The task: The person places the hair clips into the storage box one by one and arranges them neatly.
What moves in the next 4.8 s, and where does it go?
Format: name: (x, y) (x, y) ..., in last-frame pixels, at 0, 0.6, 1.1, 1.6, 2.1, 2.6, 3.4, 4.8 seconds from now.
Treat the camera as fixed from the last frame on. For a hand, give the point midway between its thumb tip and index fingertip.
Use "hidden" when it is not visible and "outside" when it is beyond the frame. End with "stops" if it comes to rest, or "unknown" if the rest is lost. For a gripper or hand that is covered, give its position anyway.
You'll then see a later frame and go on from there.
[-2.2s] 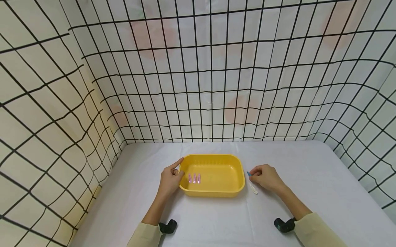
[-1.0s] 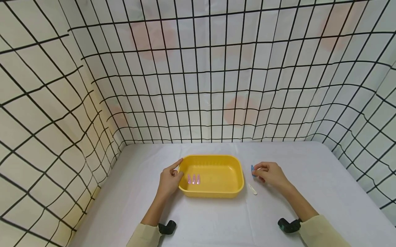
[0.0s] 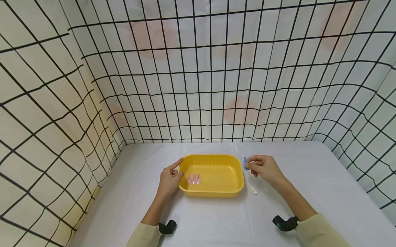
blue hair clip: (246, 164) (236, 164) (227, 166) (220, 167) (213, 169) (208, 173) (205, 177) (204, 179)
right hand: (248, 163) (240, 164) (230, 165) (222, 166) (216, 168) (211, 172) (207, 177) (209, 174)

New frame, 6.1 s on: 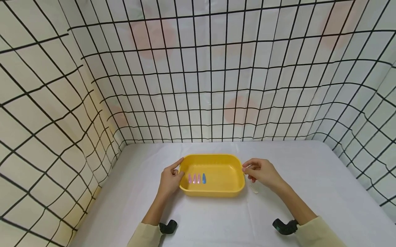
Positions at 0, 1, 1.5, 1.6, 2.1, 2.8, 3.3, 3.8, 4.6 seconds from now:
white hair clip: (255, 190) (255, 190) (255, 190) (255, 190) (252, 188) (255, 185) (254, 179) (249, 171) (233, 165)
right hand: (244, 168) (253, 185) (254, 189) (255, 189) (255, 190) (256, 184) (256, 177) (251, 170) (237, 164)

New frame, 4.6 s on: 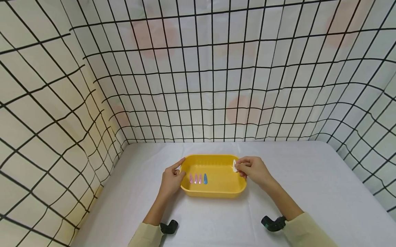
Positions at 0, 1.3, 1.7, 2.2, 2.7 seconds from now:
white hair clip: (235, 166) (214, 172) (213, 176) (212, 178) (211, 178)
right hand: (238, 165) (217, 172) (215, 175) stops

